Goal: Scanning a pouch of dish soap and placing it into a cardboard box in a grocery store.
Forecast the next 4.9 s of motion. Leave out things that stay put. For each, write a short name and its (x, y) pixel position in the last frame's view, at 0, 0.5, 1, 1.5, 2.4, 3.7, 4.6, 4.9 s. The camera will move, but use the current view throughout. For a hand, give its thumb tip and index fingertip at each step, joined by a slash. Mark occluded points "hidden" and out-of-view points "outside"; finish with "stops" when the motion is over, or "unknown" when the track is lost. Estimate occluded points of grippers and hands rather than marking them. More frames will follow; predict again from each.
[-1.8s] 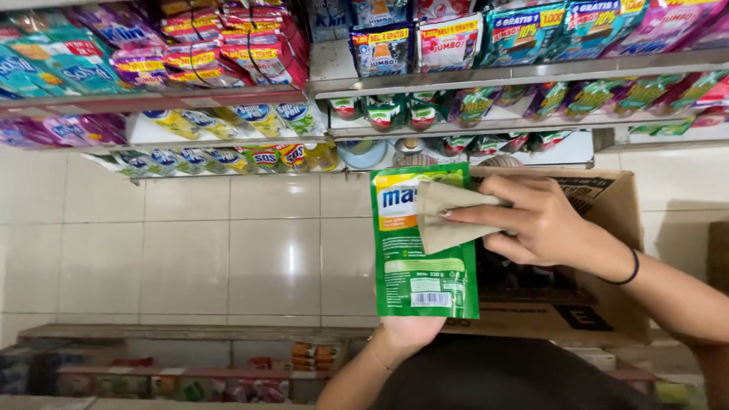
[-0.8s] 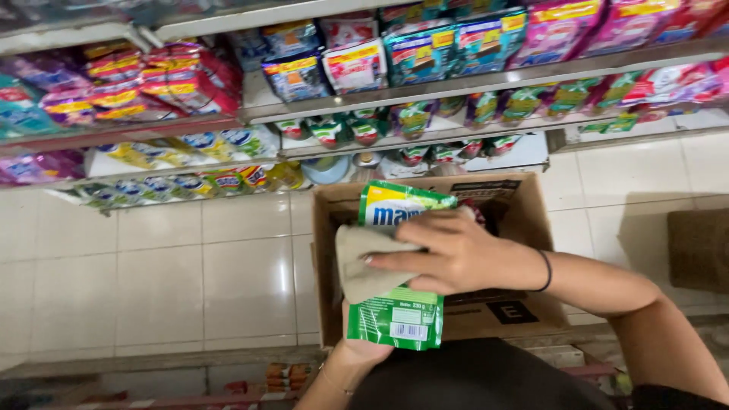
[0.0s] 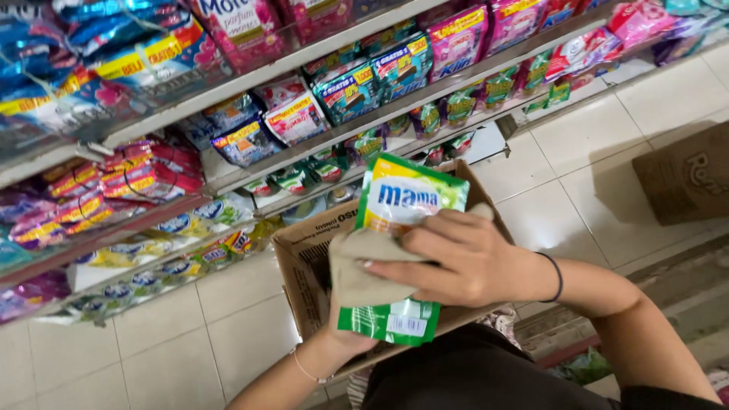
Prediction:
green Mama Lemon dish soap pouch: (401, 248) (465, 228) (450, 218) (404, 225) (438, 249) (466, 261) (476, 252) (473, 262)
beige cloth: (374, 269) (417, 247) (402, 259) (431, 276) (483, 292) (504, 255) (456, 317) (496, 249)
left hand: (347, 264)/(381, 245) (411, 232)/(450, 232) (452, 278)/(445, 260) (379, 233)/(418, 233) (399, 267)/(427, 269) (429, 249)/(467, 268) (425, 247)/(477, 261) (446, 246)/(484, 261)
right hand: (407, 294)/(373, 266) (453, 276)/(424, 235) (442, 289)/(409, 248) (462, 301)/(435, 263) (501, 308)/(486, 284) (505, 272)/(513, 248) (494, 334)/(472, 301) (504, 271)/(501, 248)

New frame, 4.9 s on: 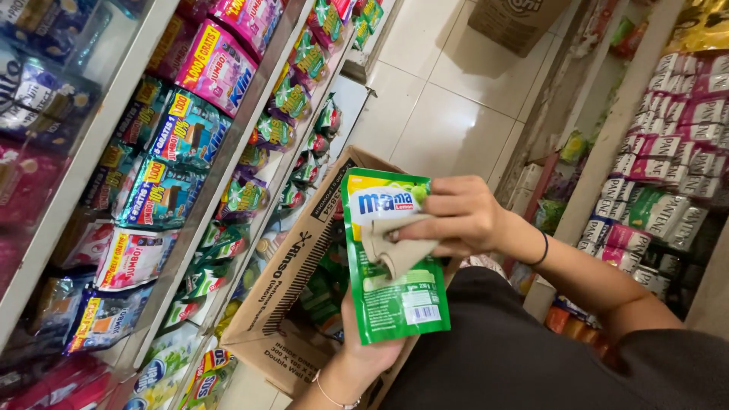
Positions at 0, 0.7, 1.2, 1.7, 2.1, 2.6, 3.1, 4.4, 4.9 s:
green Mama Lemon dish soap pouch: (394, 256) (401, 253) (396, 246) (402, 249) (373, 243) (394, 246) (375, 238) (371, 230) (344, 274)
beige cloth: (399, 244) (405, 143) (382, 285) (383, 162) (385, 289) (380, 192) (383, 308) (410, 224) (400, 234)
left hand: (363, 264)/(402, 246) (370, 270)/(405, 260) (398, 282)/(420, 263) (370, 266)/(408, 256) (339, 281)/(379, 250) (361, 257)/(403, 245) (342, 280)/(390, 249) (340, 272)/(306, 206) (295, 261)/(326, 216)
right hand: (418, 258)/(401, 237) (430, 166)/(410, 148) (418, 294)/(388, 280) (407, 173)/(392, 161) (424, 275)/(394, 263) (398, 201)/(386, 183) (425, 298)/(390, 283) (394, 237)/(398, 227) (393, 261)/(400, 250)

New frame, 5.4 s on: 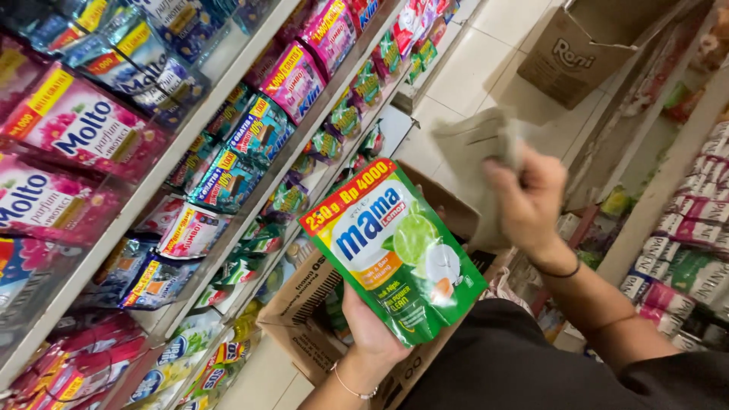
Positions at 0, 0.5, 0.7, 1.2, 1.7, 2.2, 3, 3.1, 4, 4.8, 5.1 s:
green Mama Lemon dish soap pouch: (395, 251) (401, 256) (384, 256) (365, 273) (337, 292) (325, 290) (297, 358) (299, 365) outside outside outside
beige cloth: (484, 165) (407, 291) (376, 257) (388, 388) (294, 338) (311, 366) (295, 406) outside outside outside outside
left hand: (349, 251)/(406, 217) (360, 258)/(415, 243) (343, 261)/(394, 239) (332, 276)/(372, 250) (324, 317)/(334, 278) (299, 324)/(327, 287) (269, 385)/(280, 343) (274, 396)/(285, 354) outside outside outside/(257, 405)
right hand: (487, 175)/(481, 176) (417, 277)/(399, 279) (387, 249)/(369, 247) (398, 376)/(377, 382) (311, 304)/(281, 321) (329, 336)/(306, 339) (294, 374)/(268, 395) outside outside (228, 397)/outside (231, 406)/outside

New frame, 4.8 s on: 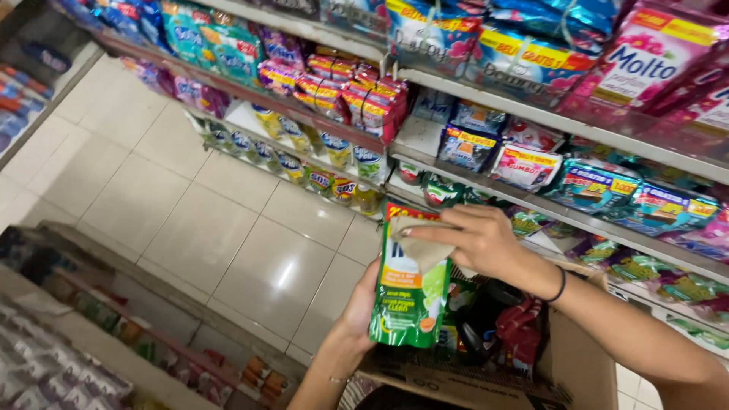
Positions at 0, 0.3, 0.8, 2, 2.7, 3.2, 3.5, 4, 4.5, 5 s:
green Mama Lemon dish soap pouch: (412, 276) (412, 277) (413, 272) (414, 264) (415, 274) (420, 275) (430, 274) (425, 280) (427, 276) (428, 286)
beige cloth: (424, 243) (424, 243) (441, 277) (422, 269) (450, 231) (465, 277) (423, 338) (444, 241) (422, 366) (445, 250)
left hand: (383, 256)/(417, 259) (387, 253)/(425, 262) (381, 250)/(425, 254) (381, 243)/(419, 244) (381, 246)/(425, 246) (390, 248)/(433, 256) (410, 258)/(443, 261) (403, 252)/(440, 259) (399, 257)/(435, 261) (405, 261)/(441, 269)
right hand: (450, 243)/(411, 233) (442, 246)/(412, 230) (445, 287)/(427, 268) (436, 270)/(413, 254) (469, 236)/(441, 217) (474, 279)/(464, 265) (433, 332)/(412, 321) (469, 244)/(440, 229) (439, 341)/(418, 330) (466, 251)/(439, 240)

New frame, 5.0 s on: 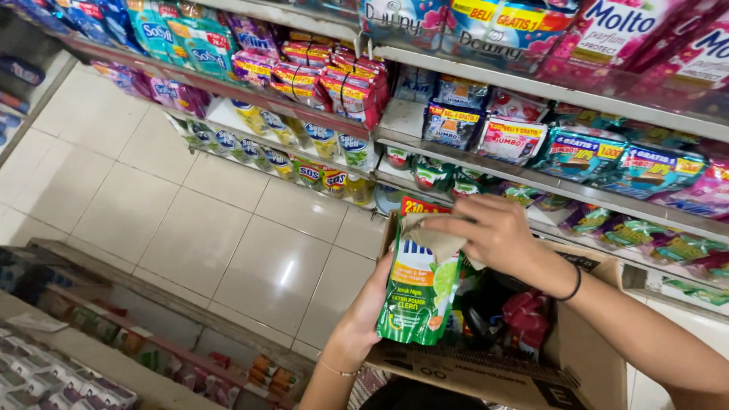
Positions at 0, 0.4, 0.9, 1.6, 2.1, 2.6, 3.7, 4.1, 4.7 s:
green Mama Lemon dish soap pouch: (421, 273) (425, 269) (432, 271) (441, 289) (436, 296) (435, 291) (413, 270) (408, 260) (418, 267)
beige cloth: (435, 236) (448, 211) (429, 299) (489, 189) (430, 232) (446, 238) (430, 374) (461, 348) (477, 310)
red cloth with white stripes: (525, 318) (525, 318) (525, 318) (525, 318) (525, 318) (525, 318) (525, 318) (525, 318) (538, 306)
left hand: (397, 251)/(433, 255) (395, 243)/(433, 246) (408, 256)/(441, 270) (435, 281)/(451, 272) (432, 278)/(446, 274) (434, 281)/(448, 272) (391, 261)/(414, 259) (376, 253)/(399, 244) (388, 260)/(414, 254)
right hand: (456, 235)/(428, 226) (461, 233)/(441, 210) (432, 288)/(412, 291) (485, 185)/(480, 174) (442, 271)/(442, 219) (442, 249)/(455, 228) (441, 367)/(409, 350) (514, 392)/(489, 332) (547, 321)/(549, 289)

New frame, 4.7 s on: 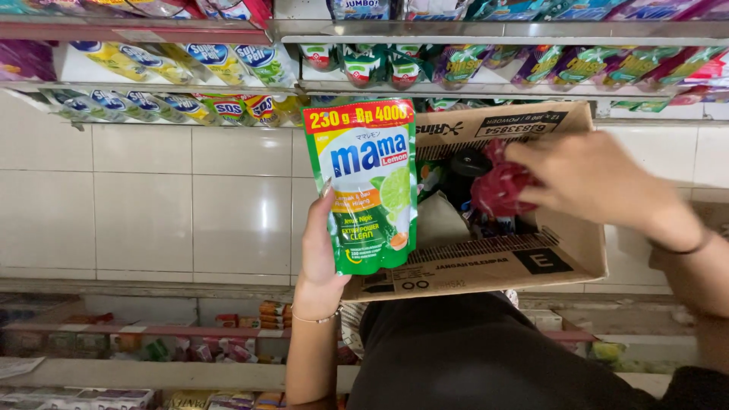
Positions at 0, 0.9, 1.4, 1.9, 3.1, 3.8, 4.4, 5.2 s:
green Mama Lemon dish soap pouch: (364, 186) (350, 184) (351, 175) (352, 184) (358, 190) (347, 188) (354, 187) (360, 187)
red cloth with white stripes: (503, 184) (404, 143) (355, 277) (361, 263) (416, 185) (407, 216) (416, 228) (425, 240)
left hand: (328, 190)/(356, 172) (314, 181)/(341, 169) (296, 171)/(349, 152) (297, 173)/(346, 149) (322, 199)/(350, 190) (309, 201)/(333, 188) (315, 204)/(343, 183) (340, 224)/(334, 185)
right hand: (516, 192)/(512, 157) (436, 122)/(446, 124) (408, 282)/(398, 263) (365, 297)/(328, 209) (379, 238)/(355, 217) (366, 251)/(345, 231) (371, 261)/(356, 250) (383, 246)/(364, 245)

